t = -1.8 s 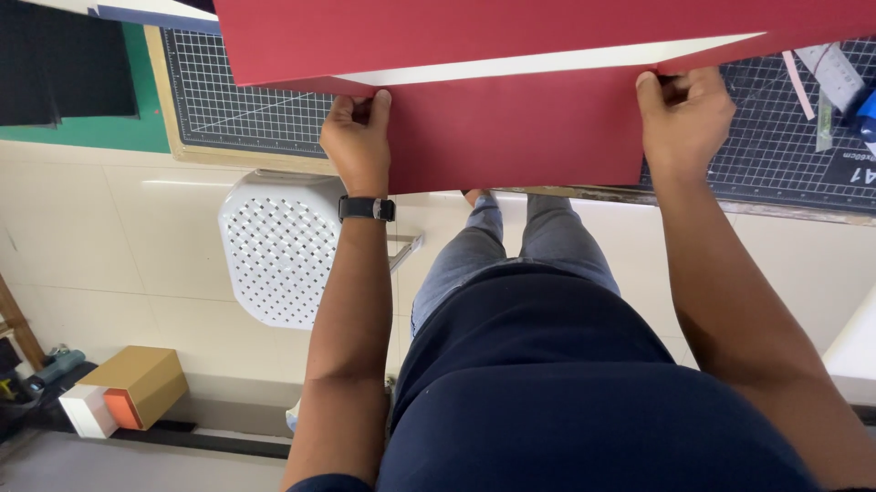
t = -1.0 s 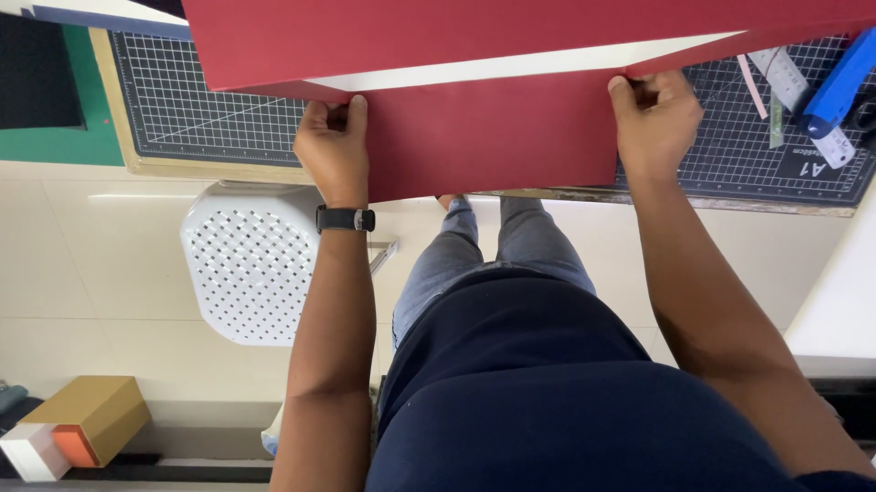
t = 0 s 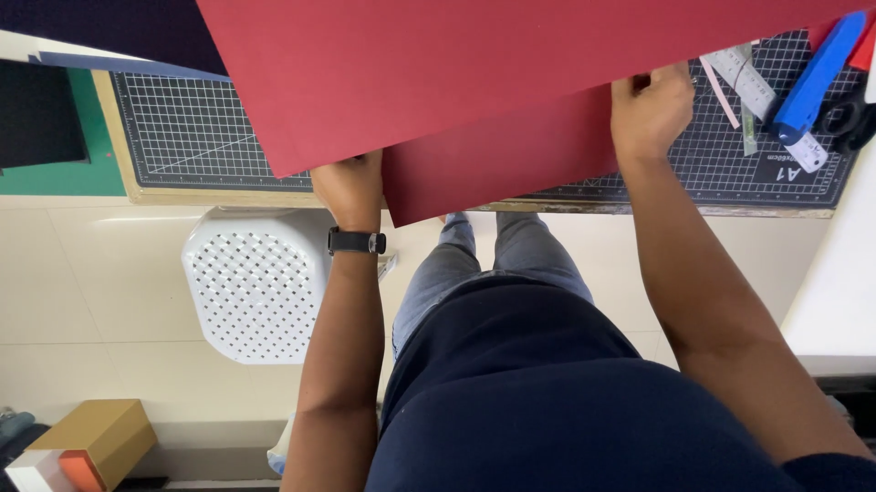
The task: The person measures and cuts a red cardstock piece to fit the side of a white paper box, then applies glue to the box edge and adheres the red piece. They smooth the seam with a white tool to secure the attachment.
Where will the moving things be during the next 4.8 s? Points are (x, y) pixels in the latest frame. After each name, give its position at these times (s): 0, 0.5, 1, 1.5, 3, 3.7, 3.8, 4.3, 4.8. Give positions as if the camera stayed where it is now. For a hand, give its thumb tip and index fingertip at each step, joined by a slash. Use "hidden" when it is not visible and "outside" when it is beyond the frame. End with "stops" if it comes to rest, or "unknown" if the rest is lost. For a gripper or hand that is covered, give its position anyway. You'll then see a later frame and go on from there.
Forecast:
red and white paper box: (486, 75) (487, 67) (480, 76) (477, 72) (444, 48) (453, 48) (451, 48) (448, 61) (458, 64)
white bone folder: hidden hidden hidden hidden outside outside outside (638, 109) (633, 95)
left hand: (369, 137)/(364, 167) (366, 135)/(368, 165) (374, 139)/(367, 153) (371, 134)/(366, 164) (368, 134)/(363, 153) (375, 134)/(358, 147) (382, 131)/(361, 147) (400, 141)/(366, 148) (396, 137)/(389, 171)
right hand: (628, 67)/(634, 85) (625, 64)/(629, 81) (620, 62)/(633, 84) (623, 69)/(631, 85) (790, 54)/(811, 38) outside outside (627, 159)/(640, 129) (617, 144)/(636, 112)

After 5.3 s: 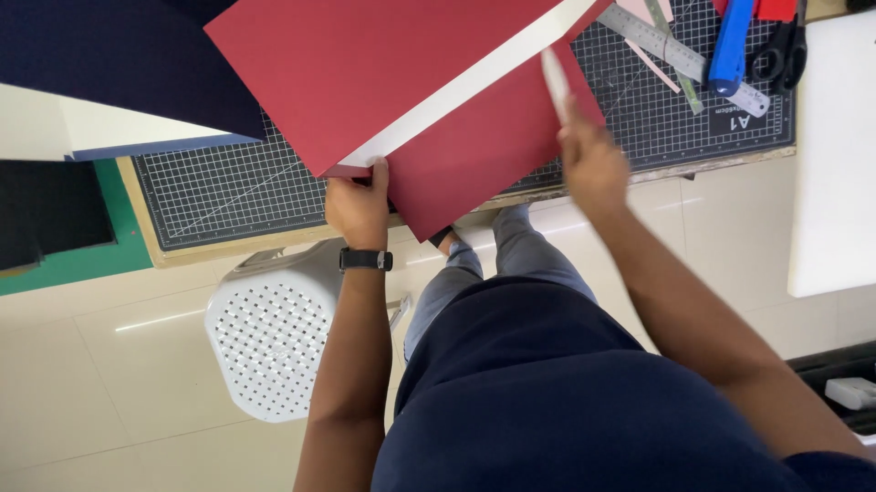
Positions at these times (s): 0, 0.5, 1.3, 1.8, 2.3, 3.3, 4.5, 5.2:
red and white paper box: (418, 85) (427, 86) (429, 99) (431, 131) (437, 113) (438, 97) (421, 87) (420, 88)
white bone folder: (557, 87) (454, 160) (456, 155) (424, 177) (410, 192) (414, 183) (557, 80) (605, 91)
left hand: (382, 163)/(358, 173) (383, 163)/(355, 172) (377, 167)/(347, 166) (371, 139)/(264, 76) (379, 143)/(280, 59) (389, 151)/(289, 56) (387, 154)/(275, 42) (382, 157)/(269, 38)
right hand: (564, 132)/(572, 99) (480, 205)/(470, 174) (480, 193)/(474, 165) (452, 217)/(446, 178) (440, 225)/(427, 188) (439, 214)/(422, 181) (563, 119)/(572, 91) (616, 133)/(631, 95)

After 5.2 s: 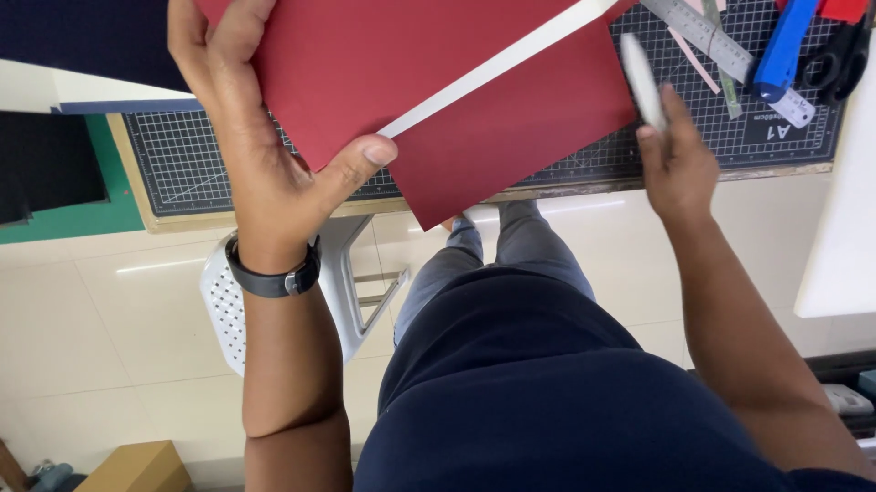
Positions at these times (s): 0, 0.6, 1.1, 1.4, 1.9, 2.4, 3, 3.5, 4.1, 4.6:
red and white paper box: (438, 75) (438, 92) (424, 112) (445, 117) (449, 116) (451, 117) (459, 118) (448, 103) (444, 93) (459, 106)
white bone folder: (643, 82) (458, 152) (531, 103) (430, 175) (412, 186) (414, 182) (470, 143) (465, 158) (611, 62) (545, 96)
left hand: (389, 152)/(262, 0) (409, 148)/(276, 14) (406, 151)/(272, 41) (414, 130)/(259, 27) (417, 130)/(260, 22) (422, 130)/(262, 26) (410, 140)/(276, 33) (403, 146)/(261, 9) (406, 166)/(256, 11) (401, 182)/(256, 18)
right hand: (647, 129)/(670, 88) (492, 190)/(486, 153) (544, 144)/(556, 106) (459, 203)/(453, 185) (441, 211)/(430, 174) (445, 206)/(429, 170) (487, 177)/(490, 136) (488, 186)/(486, 146) (610, 98)/(624, 62) (560, 133)/(568, 94)

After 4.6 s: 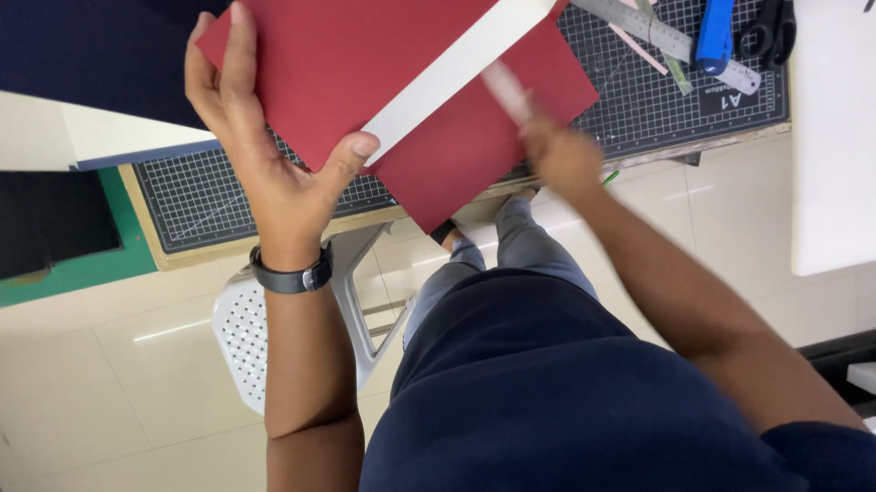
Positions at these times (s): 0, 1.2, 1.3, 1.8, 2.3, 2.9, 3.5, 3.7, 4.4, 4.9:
red and white paper box: (411, 79) (414, 70) (410, 68) (436, 40) (423, 3) outside (418, 28) (397, 47) (368, 57) outside
white bone folder: (508, 93) (500, 101) (574, 47) outside outside stops
short steel ruler: (667, 40) (667, 40) (667, 40) (667, 40) outside outside outside stops
long narrow greenish ruler: (660, 27) (660, 27) (660, 27) (660, 27) (660, 27) (660, 27) outside outside (629, 5) outside
left hand: (372, 152)/(236, 24) (378, 159)/(237, 20) (378, 163)/(229, 18) (413, 147)/(270, 96) (458, 112)/(326, 112) (461, 101)/(333, 98) (440, 104)/(296, 116) (407, 136)/(273, 149) (403, 200)/(268, 232) (464, 133)/(325, 142)
right hand: (531, 129)/(533, 94) (524, 134)/(517, 125) (590, 77)/(597, 51) outside (633, 38)/outside (667, 14)/outside (644, 124)/(655, 98) (632, 124)/(633, 105) outside outside

